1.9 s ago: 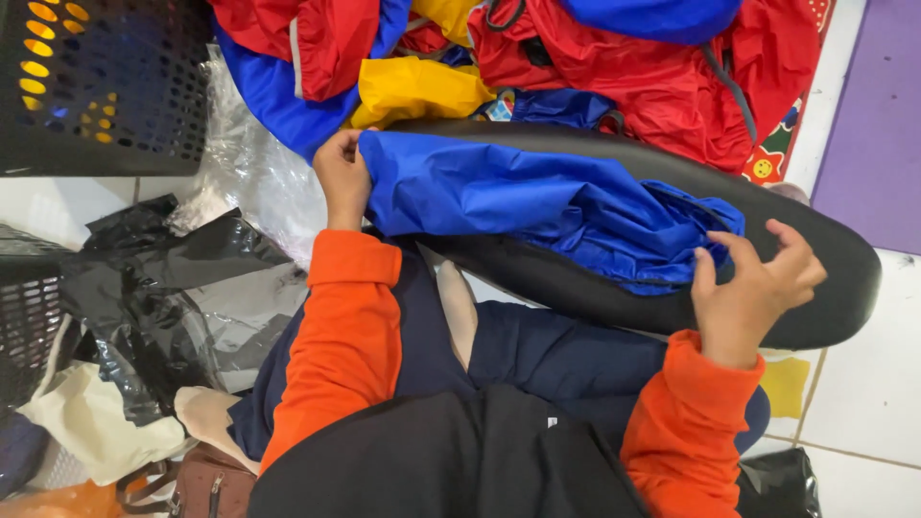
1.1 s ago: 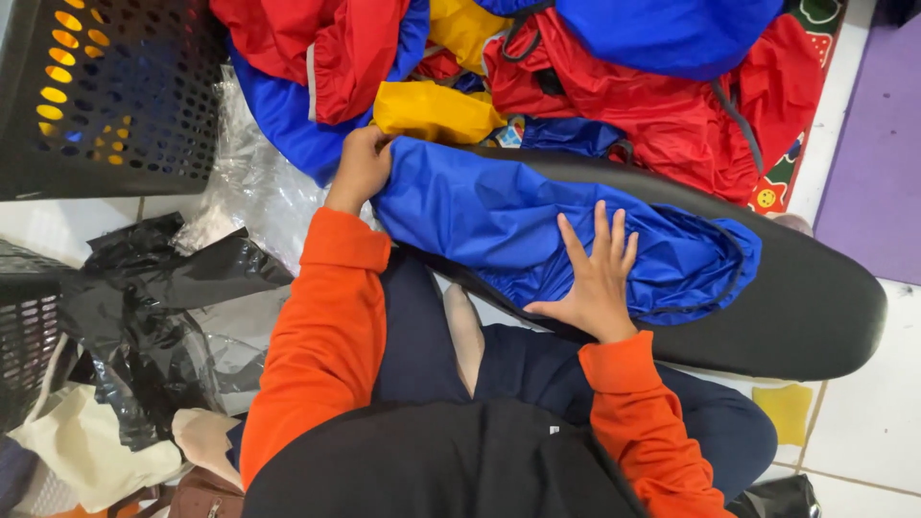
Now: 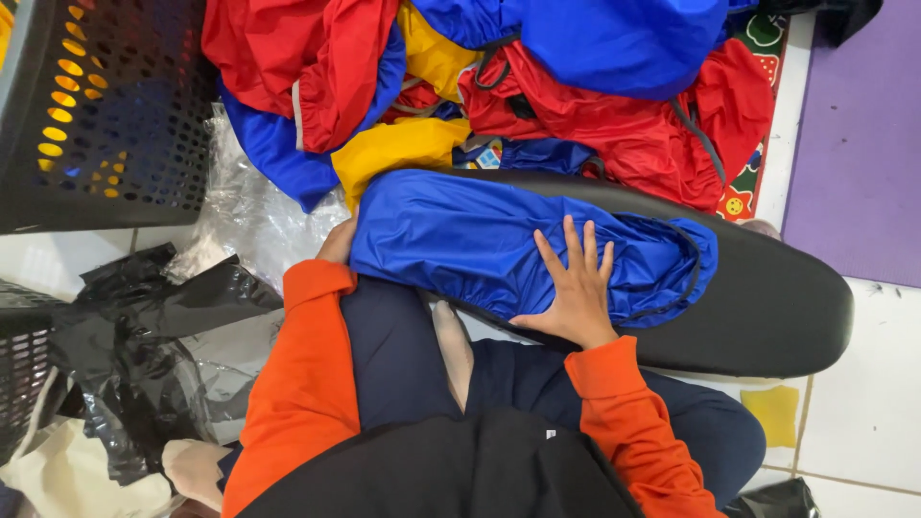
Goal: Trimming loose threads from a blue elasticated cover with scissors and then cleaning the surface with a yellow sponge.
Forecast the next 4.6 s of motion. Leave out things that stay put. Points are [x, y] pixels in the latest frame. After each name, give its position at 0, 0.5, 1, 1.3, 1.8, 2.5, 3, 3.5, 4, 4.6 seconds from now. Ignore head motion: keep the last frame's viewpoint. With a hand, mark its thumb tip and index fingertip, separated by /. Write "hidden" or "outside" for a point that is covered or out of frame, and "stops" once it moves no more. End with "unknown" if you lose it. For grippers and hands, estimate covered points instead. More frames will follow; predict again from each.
blue elasticated seat cover: [525, 252] [531, 251] [513, 257] [520, 261] [530, 266] [593, 269] [585, 276] [583, 287] [573, 278] [569, 273]
left hand: [364, 211]/[374, 219] [505, 280]/[502, 238] [541, 313]/[566, 274] [623, 285]/[649, 277] [652, 278]/[703, 241] [683, 226]/[683, 218] [667, 207]/[653, 194] [658, 222]/[645, 216] [584, 197]/[570, 194] [588, 249]/[584, 237]
right hand: [513, 324]/[536, 233] [526, 319]/[541, 267] [675, 298]/[700, 286] [706, 324]/[713, 317] [754, 345]/[746, 323] [857, 348]/[859, 331] [865, 338]/[855, 319] [854, 382]/[828, 354] [815, 414]/[781, 375] [725, 411]/[759, 362]

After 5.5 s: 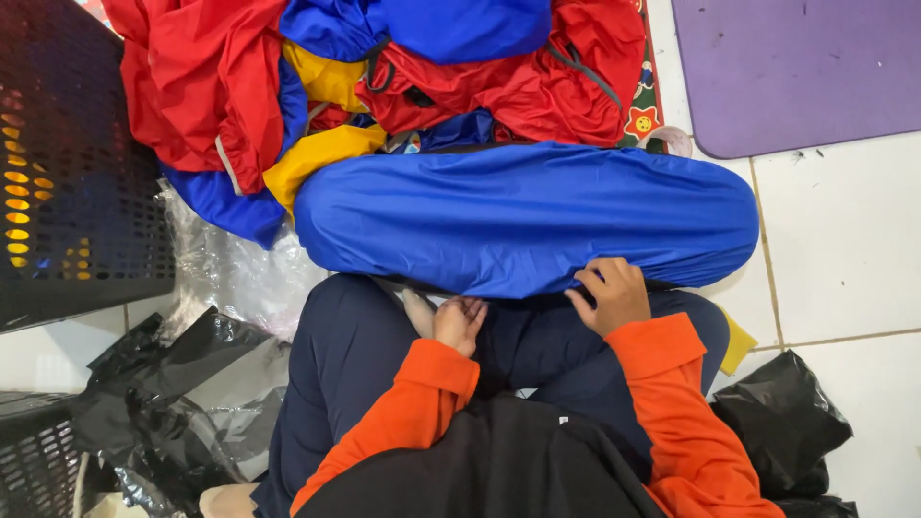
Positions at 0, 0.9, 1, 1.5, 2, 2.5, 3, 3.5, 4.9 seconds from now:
yellow sponge: [735, 345] [735, 345] [735, 345] [735, 345] [727, 314] [715, 275] [832, 254] [703, 208] [840, 224]
left hand: [463, 296]/[467, 290] [435, 284]/[402, 280] [435, 285]/[391, 275] [525, 286]/[524, 260] [506, 271]/[497, 244] [517, 276]/[514, 238] [500, 279]/[496, 223] [555, 216]/[542, 170] [554, 215]/[543, 168]
right hand: [570, 290]/[578, 277] [581, 290]/[583, 294] [579, 298]/[581, 301] [575, 305]/[580, 293] [729, 327]/[734, 332] [695, 271]/[736, 260] [824, 251]/[861, 239] [697, 193]/[724, 183] [826, 212]/[877, 212]

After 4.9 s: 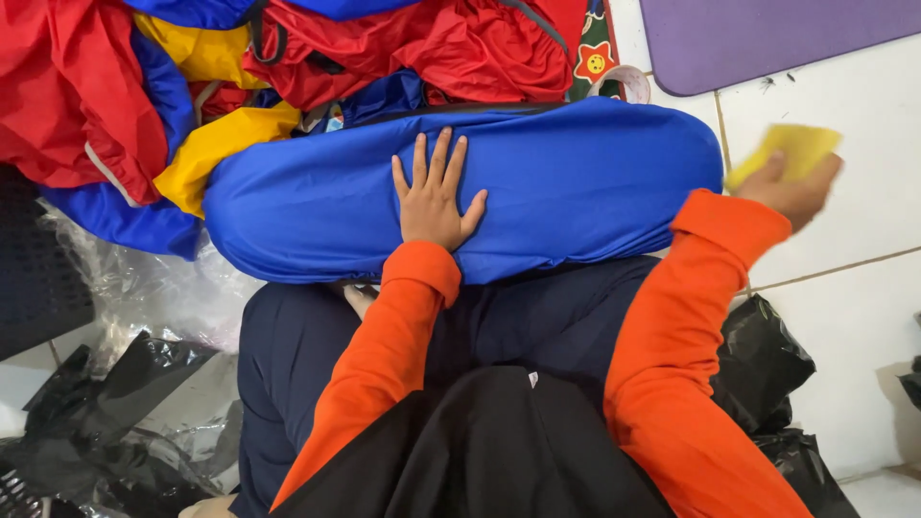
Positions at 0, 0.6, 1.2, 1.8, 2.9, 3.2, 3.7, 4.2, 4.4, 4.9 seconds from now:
yellow sponge: [786, 155] [655, 170] [522, 190] [300, 261] [421, 116] [353, 139] [617, 133] [297, 239] [444, 197] [520, 188]
left hand: [484, 191]/[464, 137] [483, 191]/[459, 138] [480, 188]/[448, 136] [235, 197]/[185, 187] [242, 185]/[236, 174] [241, 181]/[238, 170] [239, 182]/[234, 170] [242, 187]/[238, 175] [238, 185]/[236, 173] [403, 203]/[393, 174]
right hand: [773, 155]/[825, 152] [644, 178]/[672, 163] [517, 193]/[531, 176] [302, 271]/[305, 245] [416, 119]/[430, 101] [337, 139]/[364, 114] [606, 136]/[632, 129] [295, 245]/[306, 225] [436, 200]/[456, 181] [496, 189]/[526, 168]

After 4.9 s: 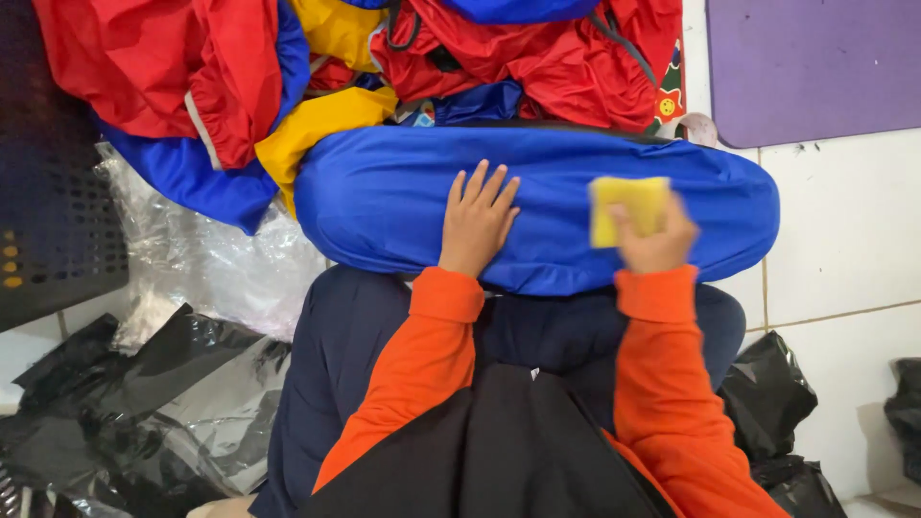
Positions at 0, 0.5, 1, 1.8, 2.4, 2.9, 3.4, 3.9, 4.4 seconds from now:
yellow sponge: [629, 209] [807, 179] [567, 232] [578, 229] [787, 144] [770, 136] [457, 142] [328, 62] [293, 78]
left hand: [516, 207]/[518, 178] [530, 205]/[525, 162] [535, 200]/[533, 159] [531, 197]/[525, 154] [531, 190]/[523, 146] [525, 204]/[516, 163] [515, 290]/[509, 218] [492, 266]/[501, 213] [495, 270]/[507, 214]
right hand: [610, 206]/[642, 192] [796, 177]/[826, 182] [567, 239]/[584, 220] [579, 241]/[590, 216] [778, 142]/[820, 128] [762, 138]/[801, 129] [453, 148]/[457, 126] [326, 66]/[336, 42] [289, 80]/[296, 54]

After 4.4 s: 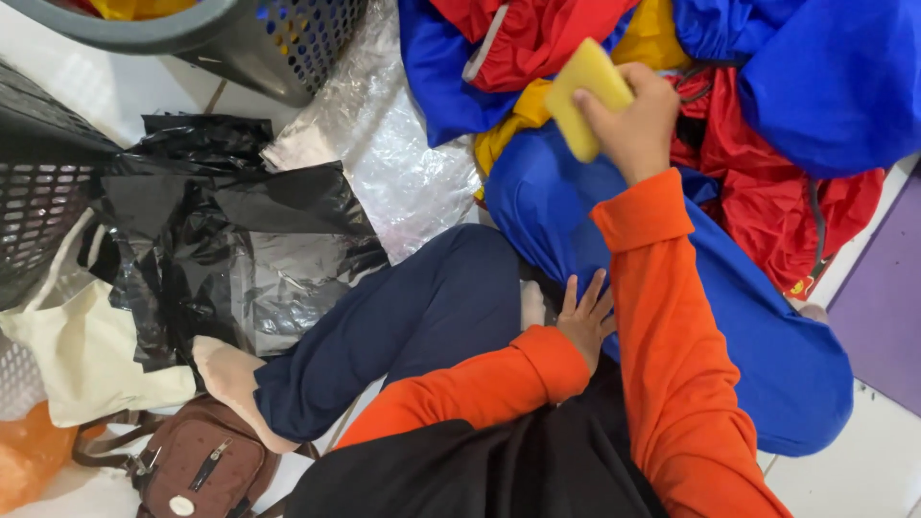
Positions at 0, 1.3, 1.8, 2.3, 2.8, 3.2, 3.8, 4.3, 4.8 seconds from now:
yellow sponge: [589, 98] [668, 372] [780, 401] [910, 504] [851, 492] [689, 337] [703, 265] [803, 404] [775, 444]
left hand: [579, 342]/[621, 306] [644, 312]/[657, 282] [644, 316]/[663, 284] [631, 290]/[648, 254] [673, 414]/[707, 363] [641, 400]/[669, 383] [621, 397]/[659, 379] [605, 406]/[678, 396] [613, 413]/[682, 389]
right hand: [586, 97]/[609, 83] [659, 371]/[685, 369] [761, 386]/[796, 401] [897, 497]/outside [840, 487]/[867, 506] [683, 338]/[699, 330] [689, 261]/[718, 255] [796, 400]/[817, 416] [768, 437]/[789, 456]

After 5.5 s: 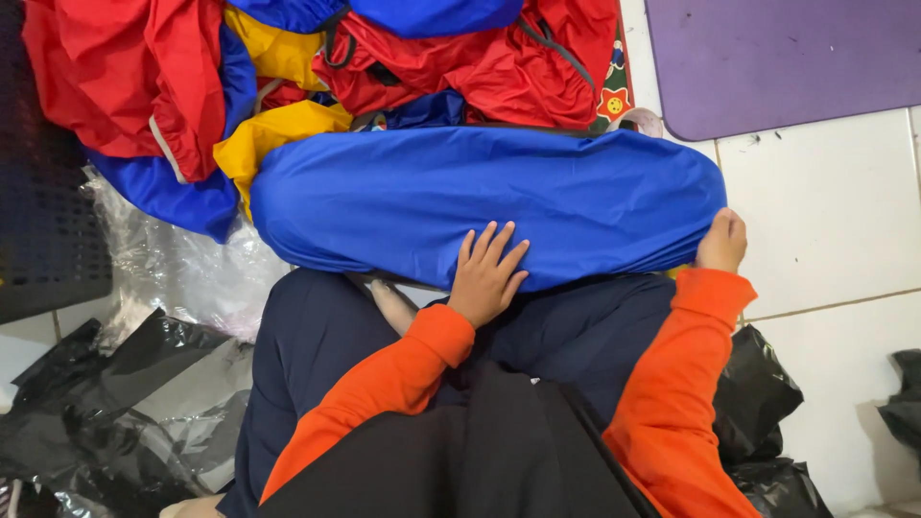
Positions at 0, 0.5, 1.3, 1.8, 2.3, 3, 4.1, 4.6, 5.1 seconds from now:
blue elasticated seat cover: [489, 204] [493, 189] [498, 188] [502, 187] [493, 187] [458, 195] [430, 177] [416, 182] [407, 212]
left hand: [526, 273]/[528, 241] [610, 201]/[622, 156] [617, 210]/[624, 159] [614, 211]/[618, 156] [605, 201]/[608, 140] [579, 184]/[582, 159] [273, 195]/[249, 192] [219, 231]/[236, 223] [185, 250]/[166, 214]
right hand: [723, 207]/[724, 208] [725, 181]/[712, 185] [733, 158]/[729, 174] [727, 140]/[730, 150] [729, 163]/[730, 176] [661, 173]/[657, 198] [561, 136]/[558, 146] [435, 240]/[429, 198] [528, 232]/[505, 223]

